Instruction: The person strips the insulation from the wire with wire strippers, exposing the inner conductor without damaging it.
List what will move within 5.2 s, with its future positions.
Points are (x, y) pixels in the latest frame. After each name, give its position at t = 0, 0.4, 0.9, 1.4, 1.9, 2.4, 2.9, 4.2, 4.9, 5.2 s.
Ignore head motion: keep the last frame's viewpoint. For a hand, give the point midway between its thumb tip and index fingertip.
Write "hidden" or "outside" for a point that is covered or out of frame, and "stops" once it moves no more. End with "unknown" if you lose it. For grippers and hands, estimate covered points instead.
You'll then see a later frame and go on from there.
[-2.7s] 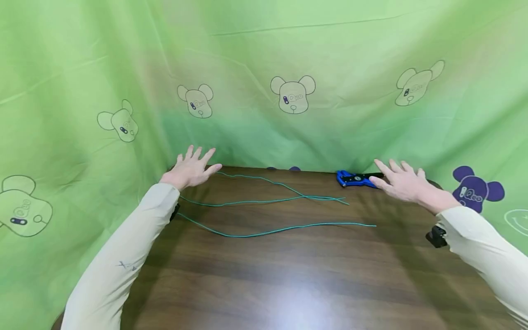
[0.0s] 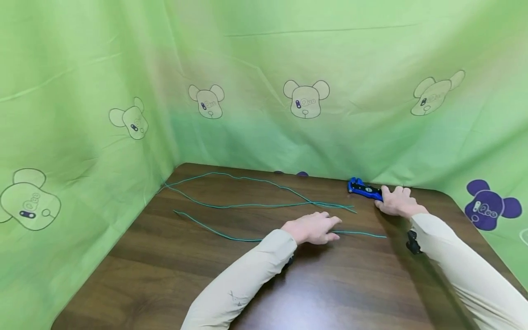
blue and black wire stripper: (369, 191) (370, 191) (371, 194) (373, 189) (375, 188) (379, 183) (378, 183) (369, 184) (364, 191) (363, 193)
green insulated wire: (268, 239) (268, 239) (277, 239) (278, 243) (276, 240) (271, 237) (264, 234) (230, 226) stops
left hand: (354, 230) (364, 238) (368, 244) (362, 243) (363, 236) (365, 228) (359, 221) (326, 192) (323, 188) (324, 186)
right hand: (395, 197) (395, 200) (394, 204) (396, 198) (398, 200) (397, 193) (392, 193) (376, 201) (369, 210) (368, 214)

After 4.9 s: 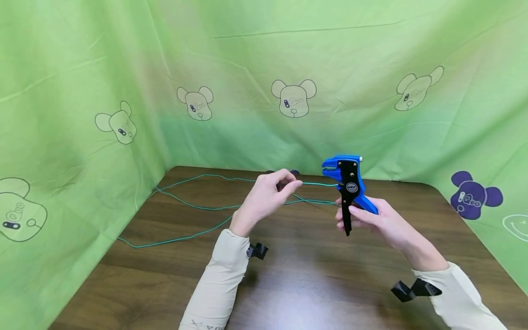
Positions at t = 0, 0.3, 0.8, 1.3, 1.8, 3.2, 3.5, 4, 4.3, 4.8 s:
left hand: (313, 186) (313, 184) (308, 183) (303, 181) (303, 181) (306, 186) stops
right hand: (358, 206) (356, 210) (354, 214) (355, 216) (354, 216) (359, 219) stops

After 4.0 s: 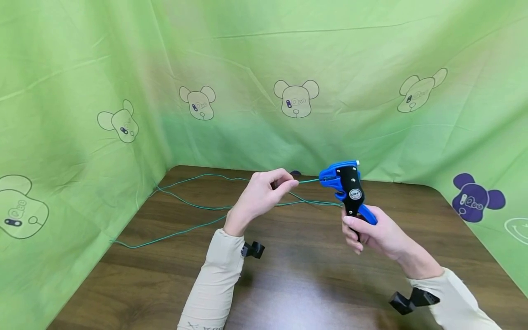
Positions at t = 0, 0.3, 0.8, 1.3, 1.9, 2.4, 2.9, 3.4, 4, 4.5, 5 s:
blue and black wire stripper: (355, 193) (356, 191) (355, 190) (355, 189) (358, 188) (360, 185) (393, 174) (431, 162) (431, 162) (422, 165) (409, 170)
green insulated wire: (214, 221) (214, 219) (213, 219) (214, 224) (215, 225) (215, 224) (205, 223) (194, 235) (212, 237) (218, 236) (216, 235)
left hand: (310, 186) (311, 184) (308, 185) (306, 185) (307, 186) (306, 185) (292, 179) (289, 183) (310, 199) (317, 208) (320, 215)

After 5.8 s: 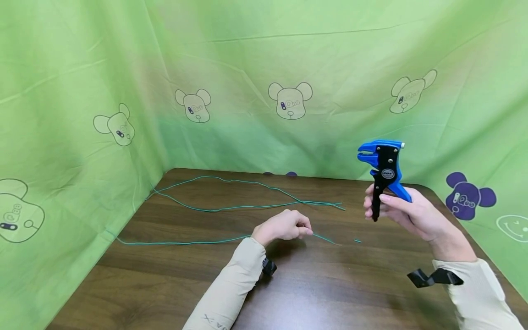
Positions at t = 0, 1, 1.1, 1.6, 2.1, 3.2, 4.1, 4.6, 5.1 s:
blue and black wire stripper: (388, 173) (376, 177) (373, 179) (367, 181) (365, 183) (362, 185) (365, 184) (368, 182) (373, 179)
green insulated wire: (246, 207) (246, 207) (246, 207) (246, 207) (246, 207) (250, 213) (250, 216) (247, 221) (239, 223)
left hand: (324, 234) (326, 234) (325, 230) (321, 216) (314, 207) (313, 208) (314, 208) (326, 201) (324, 193)
right hand: (389, 195) (380, 199) (378, 200) (374, 202) (374, 203) (372, 205) (373, 204) (376, 203) (379, 201)

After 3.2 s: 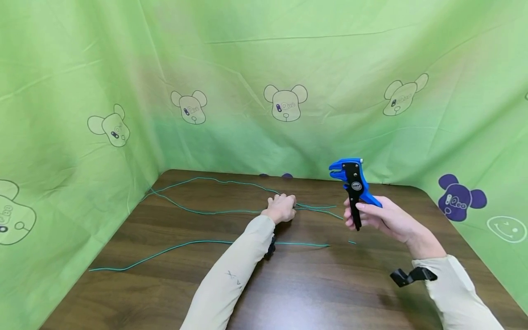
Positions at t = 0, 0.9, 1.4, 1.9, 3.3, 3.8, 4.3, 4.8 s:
blue and black wire stripper: (356, 186) (359, 185) (362, 183) (366, 180) (380, 179) (378, 180) (363, 184) (357, 186)
green insulated wire: (243, 212) (244, 214) (240, 218) (232, 219) (231, 220) (227, 221) (221, 220) (217, 222)
left hand: (308, 209) (310, 210) (321, 202) (319, 194) (317, 187) (310, 181) (304, 178) (300, 178)
right hand: (366, 205) (367, 204) (370, 203) (373, 201) (383, 199) (380, 200) (366, 206) (361, 210)

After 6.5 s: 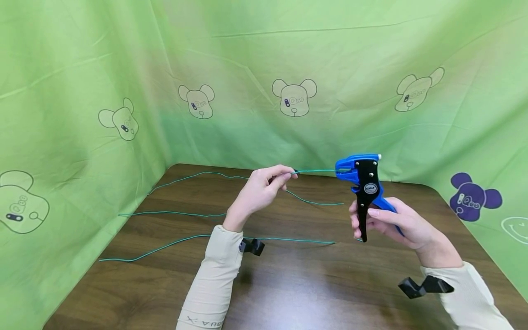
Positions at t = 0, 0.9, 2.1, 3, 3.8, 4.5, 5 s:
blue and black wire stripper: (370, 188) (373, 187) (375, 181) (394, 174) (389, 177) (400, 176) (409, 180)
green insulated wire: (223, 214) (226, 216) (226, 219) (215, 226) (218, 224) (219, 216) (234, 212)
left hand: (307, 176) (311, 179) (311, 181) (303, 178) (305, 178) (300, 178) (315, 191)
right hand: (375, 212) (376, 215) (379, 213) (394, 209) (392, 209) (406, 209) (415, 209)

